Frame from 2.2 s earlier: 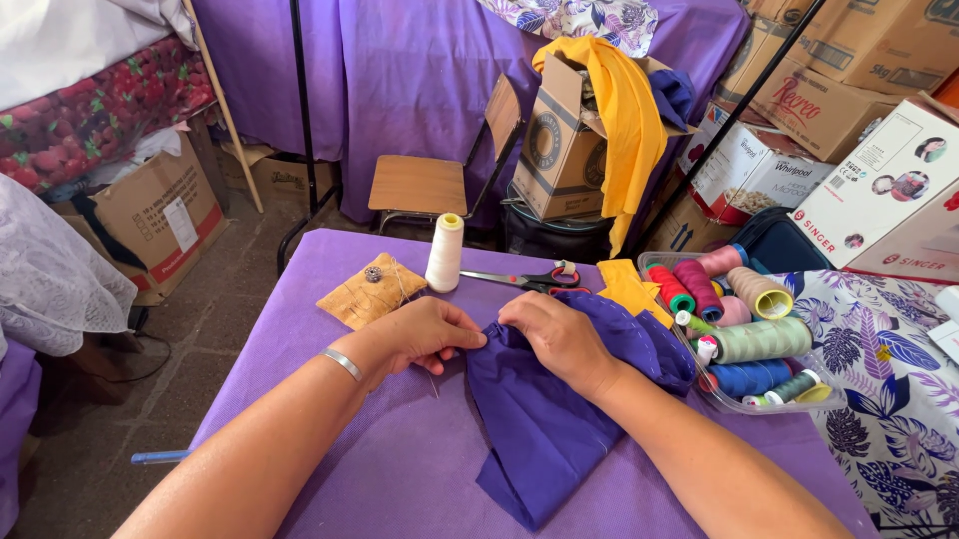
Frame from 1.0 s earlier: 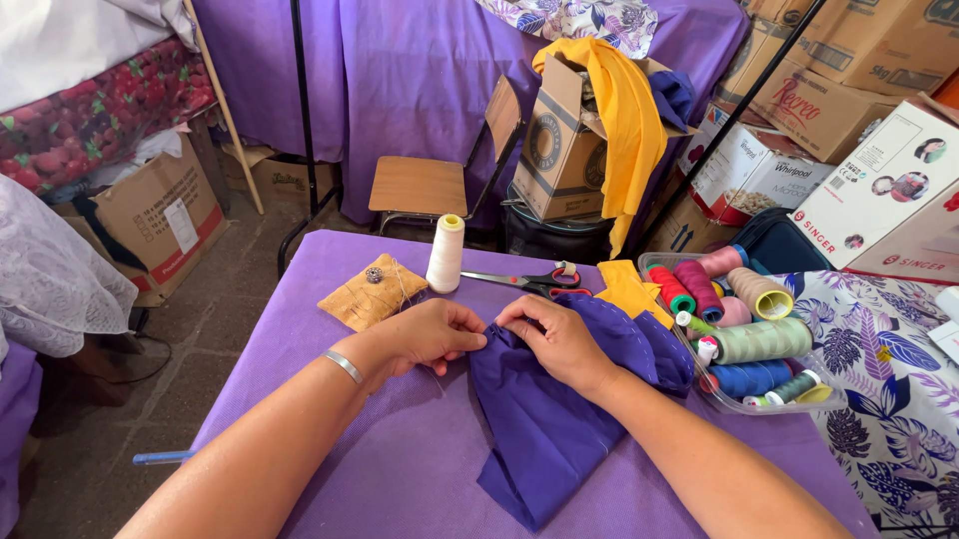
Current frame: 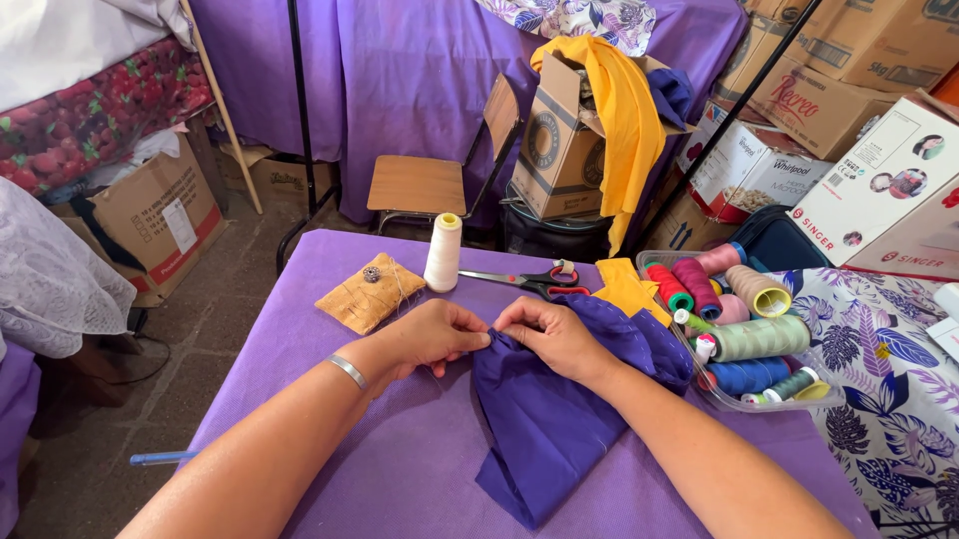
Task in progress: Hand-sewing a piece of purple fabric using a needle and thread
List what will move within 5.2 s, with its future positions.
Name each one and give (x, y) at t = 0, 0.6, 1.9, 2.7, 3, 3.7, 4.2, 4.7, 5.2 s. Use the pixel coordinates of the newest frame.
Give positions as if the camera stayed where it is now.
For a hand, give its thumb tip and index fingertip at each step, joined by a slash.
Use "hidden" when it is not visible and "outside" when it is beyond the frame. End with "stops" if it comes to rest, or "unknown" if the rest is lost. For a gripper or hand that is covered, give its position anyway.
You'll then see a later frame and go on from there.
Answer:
dark purple fabric piece: (562, 403) (562, 402) (573, 383) (563, 388) (562, 389) (559, 407) (562, 400) stops
sewing needle with white thread: (494, 331) (494, 330) (487, 343) (450, 424) (443, 447) (499, 338) (516, 315) stops
left hand: (486, 343)/(490, 343) (488, 342)/(489, 340) (491, 326)/(481, 335) (488, 321)/(471, 331) (488, 320)/(470, 331) (499, 314)/(497, 323) (486, 331)/(484, 340) (485, 340)/(483, 343) (486, 337)/(480, 330)
right hand: (497, 325)/(493, 324) (498, 329)/(497, 327) (447, 396)/(445, 394) (429, 479)/(415, 485) (411, 521)/(409, 518) (502, 314)/(503, 291) (525, 297)/(528, 296) (531, 292)/(532, 291) (511, 296)/(511, 280)

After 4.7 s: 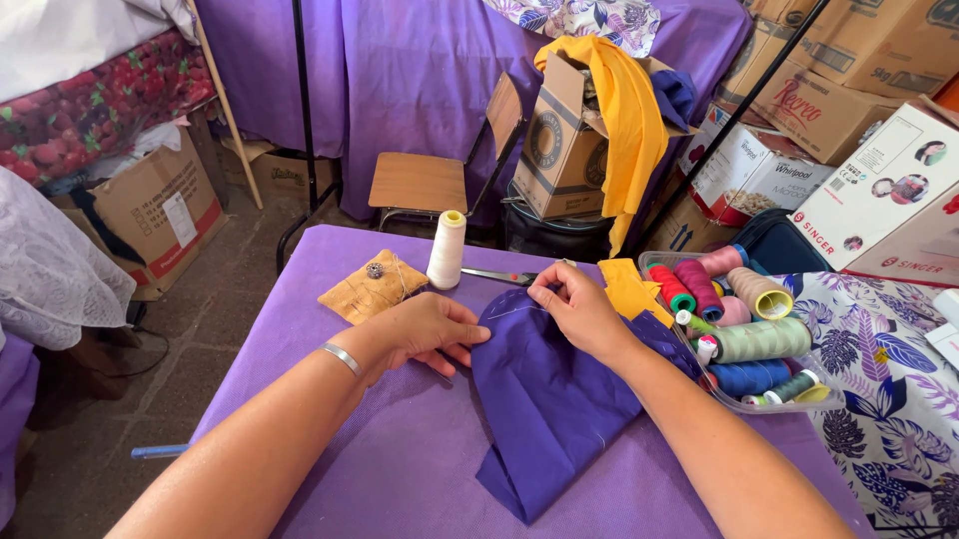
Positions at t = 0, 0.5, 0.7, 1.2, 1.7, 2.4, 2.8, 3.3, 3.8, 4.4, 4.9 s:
sewing needle with white thread: (518, 310) (512, 312) hidden hidden hidden hidden hidden hidden (493, 315) (472, 325) (483, 312)
left hand: (488, 336)/(486, 339) (490, 333)/(484, 327) (496, 342)/(499, 332) (500, 338)/(506, 339) (520, 360)/(522, 352) (509, 337)/(513, 350) (510, 345)/(512, 343) (498, 344)/(501, 334) (480, 339)/(482, 340) (474, 349)/(467, 340) (470, 343)/(468, 318)
right hand: (534, 289)/(535, 288) (515, 293)/(515, 277) (511, 316)/(489, 295) (529, 321)/(527, 314) (537, 315)/(534, 305) (531, 319)/(529, 304) (527, 321)/(528, 307) (524, 306)/(511, 289) (494, 297)/(486, 294) (477, 317)/(470, 311) (489, 306)/(485, 303)

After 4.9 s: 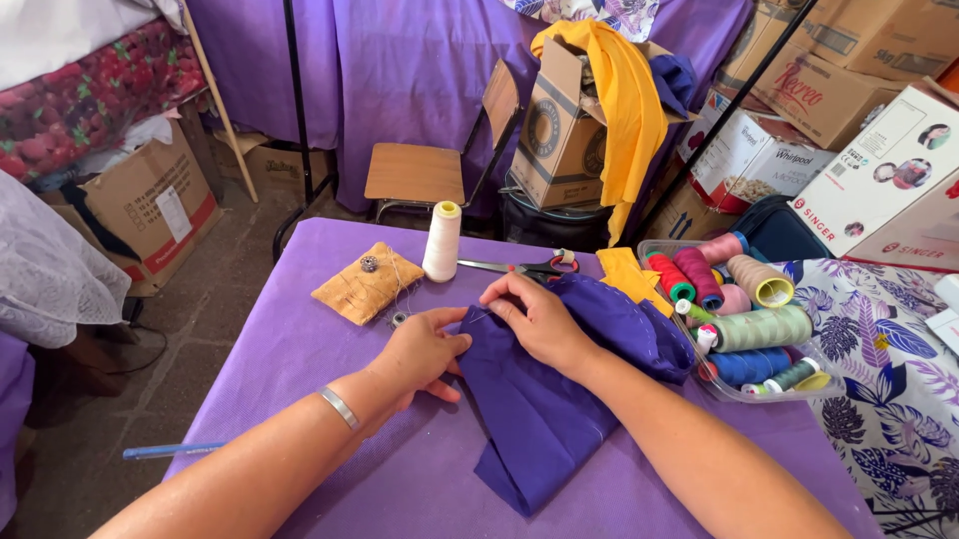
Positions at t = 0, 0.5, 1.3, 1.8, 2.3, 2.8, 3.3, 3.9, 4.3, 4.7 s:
sewing needle with white thread: (481, 308) (490, 312) (503, 317) (501, 321) (503, 320) (502, 318) (501, 317) (499, 308) stops
left hand: (468, 340)/(466, 314) (502, 315)/(508, 296) (489, 327)/(492, 328) (486, 325)/(491, 327) (487, 325)/(490, 325) (485, 327)/(491, 326) (486, 327)/(490, 322) (489, 320)/(494, 316) stops
right hand: (487, 302)/(483, 299) (498, 279)/(491, 275) (516, 306)/(511, 305) (514, 312)/(510, 312) (513, 313)/(508, 315) (511, 316)/(503, 323) (512, 309)/(507, 309) (508, 308)/(503, 303) (509, 303)/(506, 301) (518, 294)/(510, 299)

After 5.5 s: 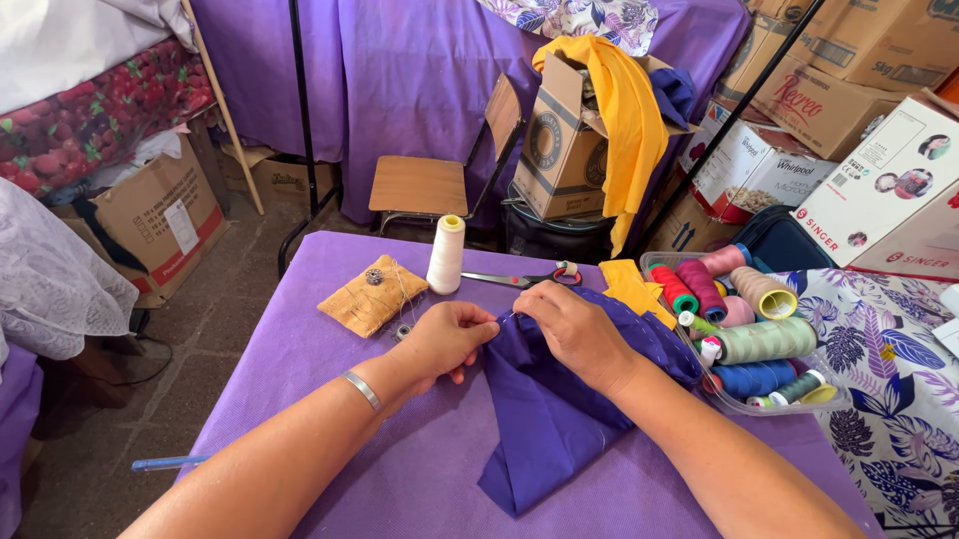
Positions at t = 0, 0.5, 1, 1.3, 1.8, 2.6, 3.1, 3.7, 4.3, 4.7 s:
right hand: (532, 303)/(519, 308) (512, 322)/(507, 320) (520, 305)/(515, 311) (518, 304)/(515, 308) (511, 318)/(507, 318) (522, 310)/(515, 313) (517, 321)/(510, 322) (521, 307)/(516, 306) (514, 318)/(511, 313) (524, 307)/(517, 312)

